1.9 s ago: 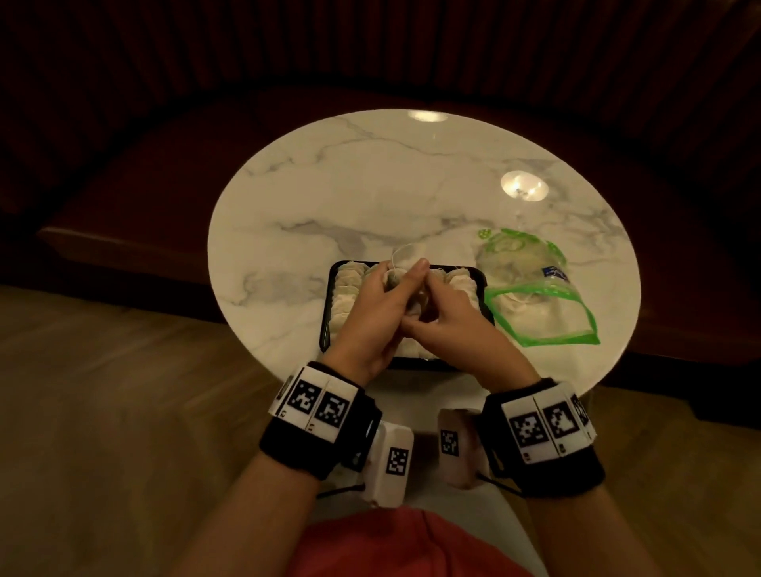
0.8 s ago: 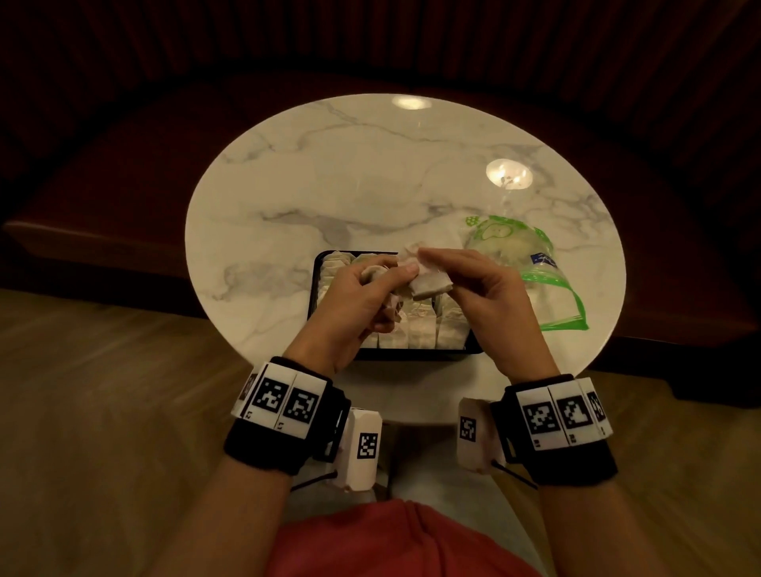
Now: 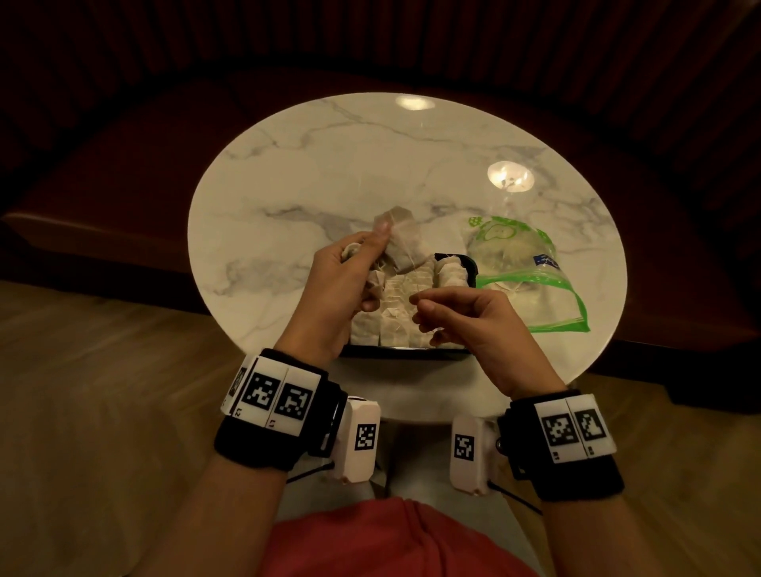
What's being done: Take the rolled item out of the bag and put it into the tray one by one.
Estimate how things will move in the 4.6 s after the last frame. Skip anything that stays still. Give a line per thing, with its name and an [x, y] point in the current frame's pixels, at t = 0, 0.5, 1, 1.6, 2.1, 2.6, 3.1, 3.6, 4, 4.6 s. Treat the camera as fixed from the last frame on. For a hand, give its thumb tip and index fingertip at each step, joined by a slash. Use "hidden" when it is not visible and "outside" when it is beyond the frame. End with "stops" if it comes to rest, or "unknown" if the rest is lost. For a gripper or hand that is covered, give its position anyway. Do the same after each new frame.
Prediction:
white rolled tea bag: [402, 238] [437, 302] [436, 326] [434, 333] [431, 320] [434, 318] [446, 297] [426, 291] [424, 291] [431, 294]
white rolled tea bag: [353, 252] [387, 284] [392, 301] hidden hidden [392, 291] [401, 301] [366, 283] [364, 289] [373, 291]
left hand: [388, 224]/[394, 256] [440, 279]/[431, 306] [440, 303]/[432, 329] [442, 307]/[431, 324] [430, 292]/[425, 311] [437, 287]/[435, 306] [451, 312]/[443, 317] [414, 281]/[405, 277] [410, 286]/[408, 269] [413, 292]/[411, 285]
right hand: [424, 305]/[412, 299] [456, 286]/[437, 267] [448, 287]/[447, 272] [443, 286]/[444, 271] [495, 241]/[438, 266] [446, 296]/[449, 264] [465, 276]/[459, 275] [446, 292]/[439, 281] [448, 290]/[440, 286] [454, 283]/[444, 275]

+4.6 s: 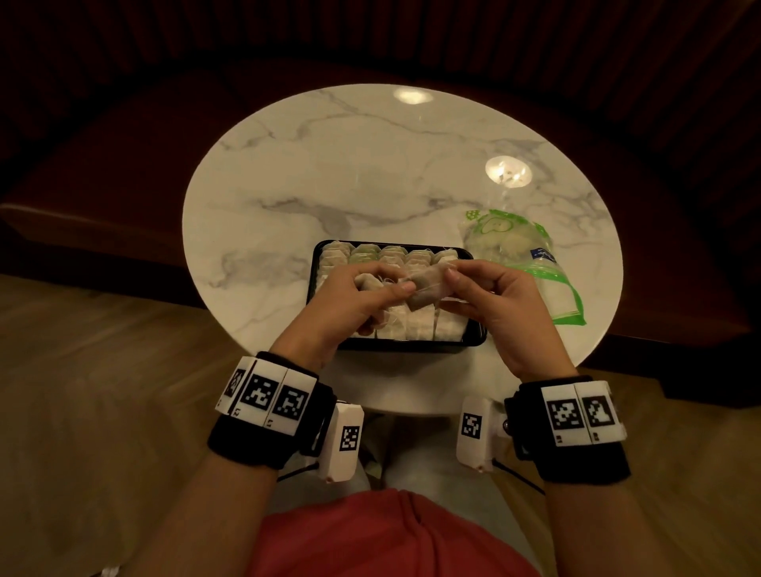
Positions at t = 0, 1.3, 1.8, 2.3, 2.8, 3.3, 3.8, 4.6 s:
white rolled tea bag: [428, 287] [451, 320] stops
white rolled tea bag: hidden [373, 296] [388, 294] [406, 286] [427, 277] [442, 270] [427, 317] [423, 322]
white rolled tea bag: [370, 283] [354, 315] [366, 314] [362, 314] [367, 285] [377, 287] [335, 296] [352, 320]
left hand: [409, 284]/[408, 277] [377, 258]/[390, 280] [390, 257]/[403, 270] [396, 268]/[401, 270] [415, 268]/[422, 285] [421, 276]/[426, 278] [369, 261]/[378, 264] [375, 263]/[387, 279]
right hand: [451, 275]/[441, 268] [447, 329]/[448, 305] [401, 289]/[398, 273] [424, 274]/[432, 274] [441, 264]/[437, 254] [456, 272]/[465, 240] [436, 323]/[424, 309] [470, 269]/[459, 262]

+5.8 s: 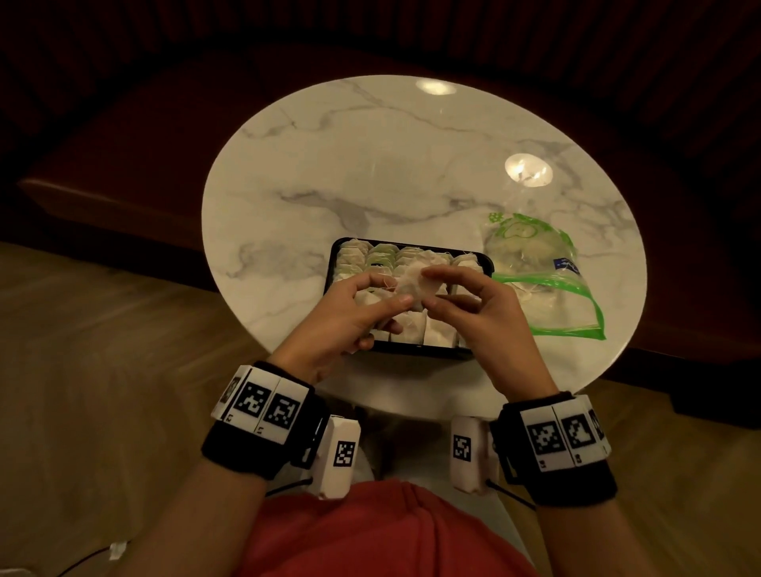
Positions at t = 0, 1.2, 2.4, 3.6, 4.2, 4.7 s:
white rolled tea bag: [413, 285] [434, 283] [376, 282] [391, 275] [388, 294] [382, 302]
white rolled tea bag: [371, 297] [242, 250] hidden [342, 271] [344, 275] [343, 277]
left hand: [414, 293]/[401, 285] [270, 237]/[278, 227] [366, 262]/[384, 245] [381, 253]/[387, 258] [385, 265]/[391, 272] [385, 268]/[393, 270]
right hand: [425, 299]/[422, 273] [444, 297]/[438, 264] [373, 274]/[363, 290] [413, 266]/[396, 250] [441, 248]/[435, 241] [429, 260]/[417, 295]

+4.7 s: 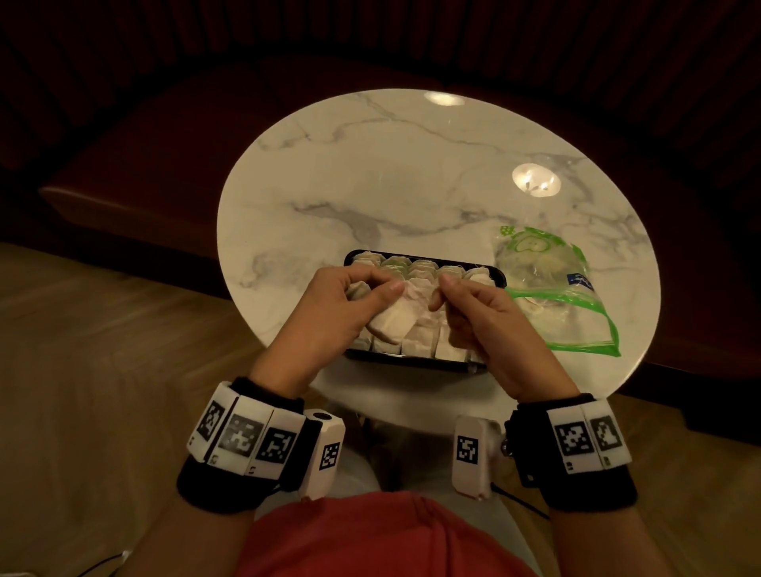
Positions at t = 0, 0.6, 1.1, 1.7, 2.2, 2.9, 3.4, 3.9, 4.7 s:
white rolled tea bag: [397, 316] [367, 276] [405, 296] [419, 328] [410, 303] [434, 259] [429, 284] [420, 337] [419, 338]
white rolled tea bag: [359, 292] [330, 271] [363, 279] [386, 296] [373, 283] [363, 277] [369, 294] [361, 304] [349, 317]
left hand: [401, 282]/[409, 285] [356, 245]/[360, 262] [401, 260]/[401, 279] [428, 294]/[426, 307] [408, 262]/[417, 268] [413, 267]/[414, 249] [412, 289]/[415, 275] [358, 272]/[371, 281] [340, 260]/[377, 286]
right hand: [444, 275]/[432, 310] [373, 336]/[358, 357] [391, 339]/[369, 352] [446, 293]/[443, 298] [434, 275]/[420, 276] [454, 271]/[462, 233] [448, 273]/[443, 263] [421, 326]/[416, 320] [412, 348]/[407, 327]

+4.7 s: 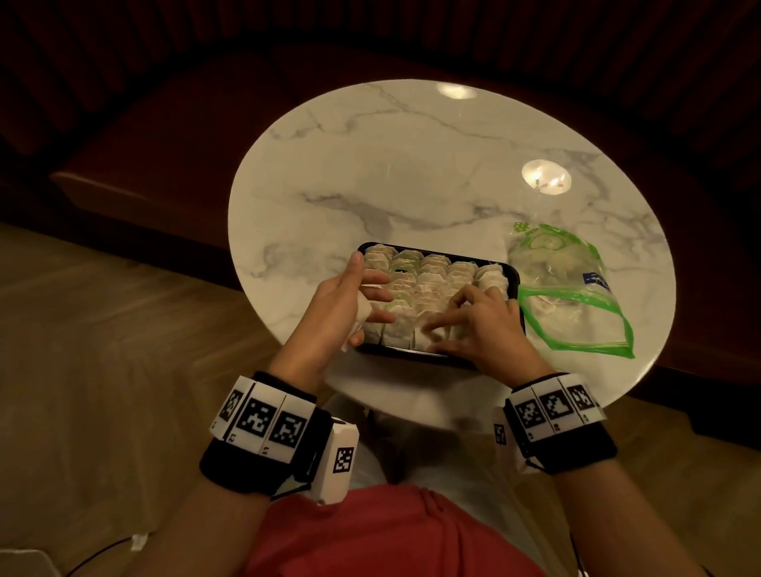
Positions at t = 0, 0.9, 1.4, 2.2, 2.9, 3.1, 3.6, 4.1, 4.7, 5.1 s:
white rolled tea bag: [360, 310] [399, 290] [424, 266] [424, 273] [403, 258] [416, 272] [418, 286] [408, 294] [401, 321] [398, 323]
left hand: [354, 253]/[390, 280] [388, 254]/[418, 266] [420, 291]/[427, 283] [407, 255]/[411, 246] [396, 243]/[406, 245] [415, 254]/[413, 250] [399, 267]/[404, 253] [397, 276]/[406, 265] [352, 307]/[359, 275] [353, 306]/[354, 278]
right hand: [422, 343]/[418, 322] [419, 284]/[410, 280] [431, 281]/[430, 261] [428, 295]/[425, 276] [426, 281]/[437, 248] [418, 289]/[413, 269] [418, 296]/[409, 295] [418, 303]/[410, 286] [406, 327]/[398, 301] [397, 331]/[393, 305]

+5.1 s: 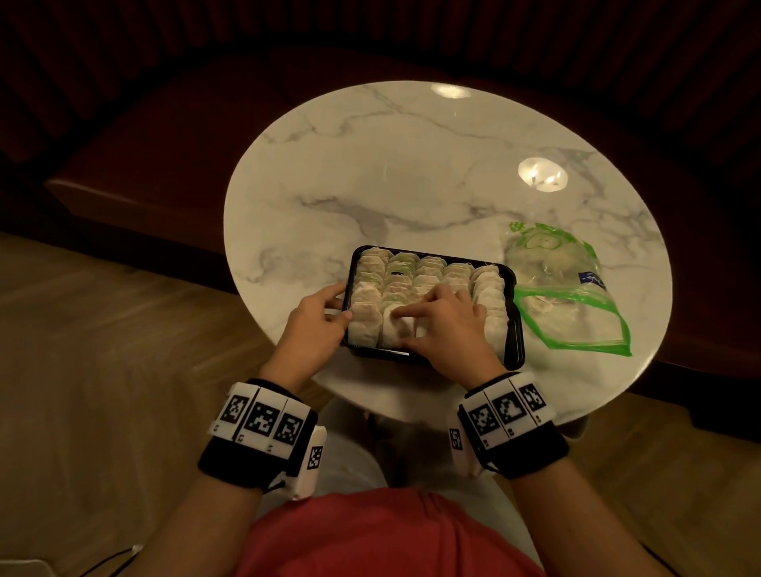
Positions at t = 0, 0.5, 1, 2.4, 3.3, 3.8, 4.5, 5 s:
clear plastic bag with green trim: [566, 288] [566, 288] [579, 279] [574, 278] [598, 278] [586, 288] stops
bunch of white tea bags: hidden hidden hidden hidden [587, 309] [657, 275] [458, 264] [426, 265]
left hand: [351, 310]/[351, 281] [365, 287]/[358, 264] [545, 329]/[560, 315] [518, 305]/[547, 299] [542, 288]/[561, 274] [544, 228]/[552, 230] [454, 236]/[474, 245] [429, 229]/[450, 234]
right hand: [396, 333]/[391, 307] [497, 289]/[491, 300] [556, 321]/[554, 296] [531, 298]/[528, 294] [572, 299]/[577, 286] [659, 257]/[643, 239] [430, 265]/[468, 261] [420, 291]/[432, 242]

